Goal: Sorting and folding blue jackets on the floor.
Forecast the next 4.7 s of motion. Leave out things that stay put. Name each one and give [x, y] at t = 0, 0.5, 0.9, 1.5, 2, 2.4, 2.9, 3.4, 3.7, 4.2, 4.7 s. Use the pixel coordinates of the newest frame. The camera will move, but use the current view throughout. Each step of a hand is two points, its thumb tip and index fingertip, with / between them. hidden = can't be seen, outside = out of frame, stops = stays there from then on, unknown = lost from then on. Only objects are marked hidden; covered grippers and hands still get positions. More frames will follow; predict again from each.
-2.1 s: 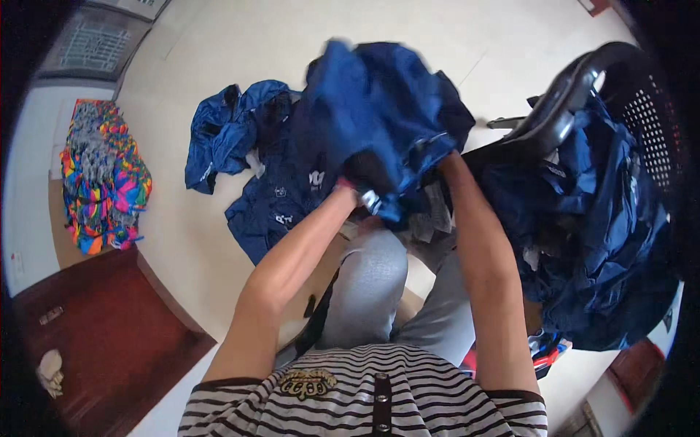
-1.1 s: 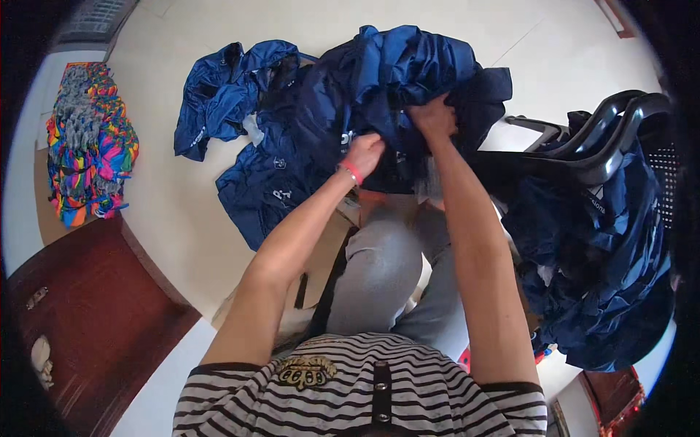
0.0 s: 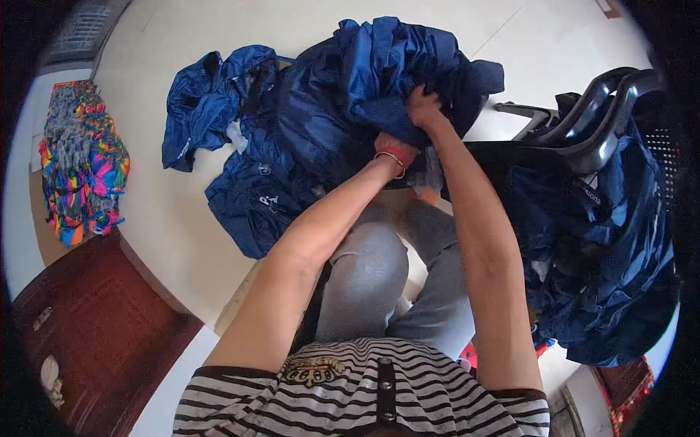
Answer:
large navy fabric sack: [345, 126] [346, 124] [359, 123] [341, 132] [350, 129] [345, 121] [357, 83] [300, 89] [332, 109] [315, 155] [312, 125]
blue jacket bundle with white lettering: [396, 74] [386, 77] [397, 74] [382, 71] [381, 71] [383, 81] [334, 105] [322, 119] [360, 126] [345, 124] [325, 134]
left hand: [417, 139]/[411, 129] [358, 149]/[340, 138] [341, 121]/[336, 121] [231, 114]/[236, 112] [276, 111]/[272, 86] [264, 68]/[261, 72] [287, 57]/[297, 61] [230, 132]/[229, 124] [247, 171]/[249, 167] [241, 181]/[248, 160] [219, 166]/[232, 147]
right hand: [394, 108]/[420, 82] [402, 95]/[423, 76] [410, 92]/[427, 78] [410, 87]/[424, 75] [409, 91]/[425, 75] [407, 109]/[414, 90] [369, 138]/[362, 121] [380, 55]/[389, 52] [388, 76]/[393, 65] [355, 186]/[376, 170] [355, 185]/[360, 169]

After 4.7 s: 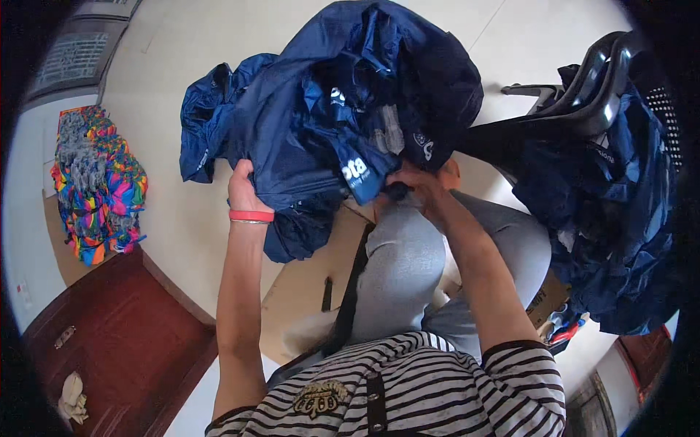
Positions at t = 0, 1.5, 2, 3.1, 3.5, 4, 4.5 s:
large navy fabric sack: [361, 98] [368, 101] [367, 96] [335, 113] [341, 104] [381, 92] [398, 100]
blue jacket bundle with white lettering: [355, 126] [320, 80] stops
blue jacket bundle with white logo: [297, 229] [297, 229] [297, 229] [297, 229] [297, 229] [297, 229] [312, 180]
left hand: [253, 158]/[265, 140] [243, 156]/[251, 147] [251, 166]/[254, 161] [205, 153]/[220, 149] [208, 151]/[217, 148] [274, 217]/[257, 241] [308, 188]/[304, 195]
right hand: [387, 176]/[391, 161] [456, 98]/[468, 99] [471, 127]/[470, 121] [443, 76]/[452, 75] [550, 45]/[531, 27] [556, 78]/[543, 66] [557, 80]/[545, 69]

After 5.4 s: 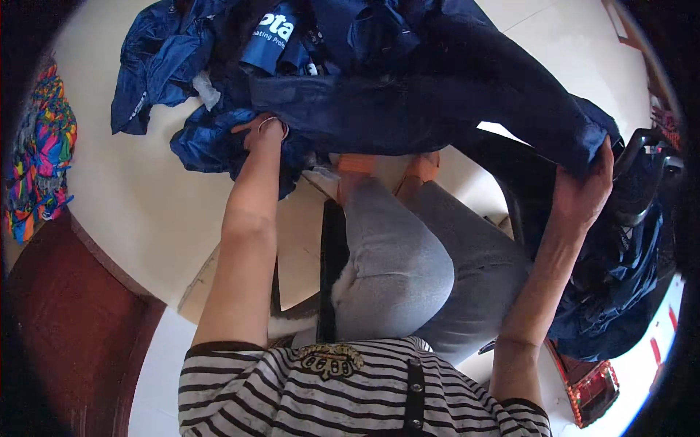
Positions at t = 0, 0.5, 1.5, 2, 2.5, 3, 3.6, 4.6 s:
large navy fabric sack: [399, 76] [412, 80] [414, 82] [474, 141] [562, 150] [601, 117] [589, 194] [564, 159]
blue jacket bundle with white logo: [235, 147] [260, 147] [234, 263] hidden [603, 333] [620, 359] [437, 33] [562, 98]
left hand: [269, 129]/[247, 126] [265, 119]/[238, 127] [203, 217]/[211, 211] [96, 323]/[97, 300] [154, 72]/[214, 21] [455, 162]/[494, 132] unknown
right hand: [607, 144]/[595, 122] [607, 147]/[597, 126] [601, 131]/[593, 119] [610, 137]/[606, 115] [617, 146]/[614, 115] [631, 128]/[626, 96] [635, 165]/[630, 157] [633, 127]/[627, 135]

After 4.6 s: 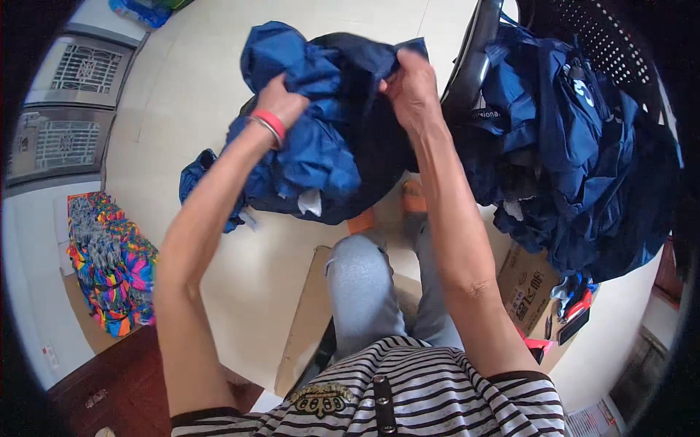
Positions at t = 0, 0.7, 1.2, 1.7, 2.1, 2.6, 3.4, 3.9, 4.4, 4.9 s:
large navy fabric sack: [366, 131] [343, 125] [317, 115] [320, 140] [312, 134] [320, 142] [317, 139] [299, 141] [322, 139] [314, 137]
blue jacket bundle with white logo: [295, 126] [297, 149] [286, 145] [299, 152] [296, 147] [309, 147] [251, 156] stops
crumpled blue jacket: [199, 180] [199, 180] [199, 180] [199, 180] [199, 180] [199, 180] [199, 180] [199, 180] [153, 220] [161, 218]
left hand: [305, 96]/[299, 76] [323, 56]/[337, 53] [371, 84]/[381, 85] [287, 124]/[271, 113] [368, 132]/[366, 116] [352, 133]/[357, 124] [241, 205]/[231, 216] [248, 216]/[243, 223] [221, 214]/[205, 221] [223, 208]/[225, 211]
right hand: [400, 46]/[396, 59] [371, 69]/[352, 61] [361, 85]/[334, 76] [394, 66]/[369, 48] [376, 82]/[348, 72] [413, 69]/[389, 54] [451, 85]/[443, 73] [432, 89]/[418, 81] [441, 79]/[426, 73] [425, 95]/[410, 89]

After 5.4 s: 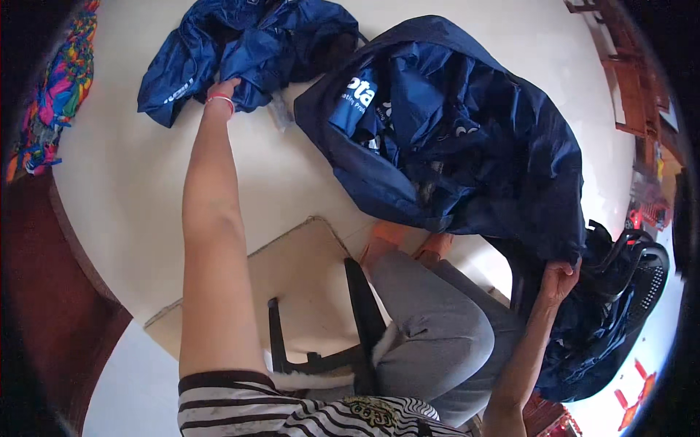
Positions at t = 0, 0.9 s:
crumpled blue jacket: [238, 52] [219, 149]
left hand: [238, 76]/[229, 82] [220, 239]/[220, 239]

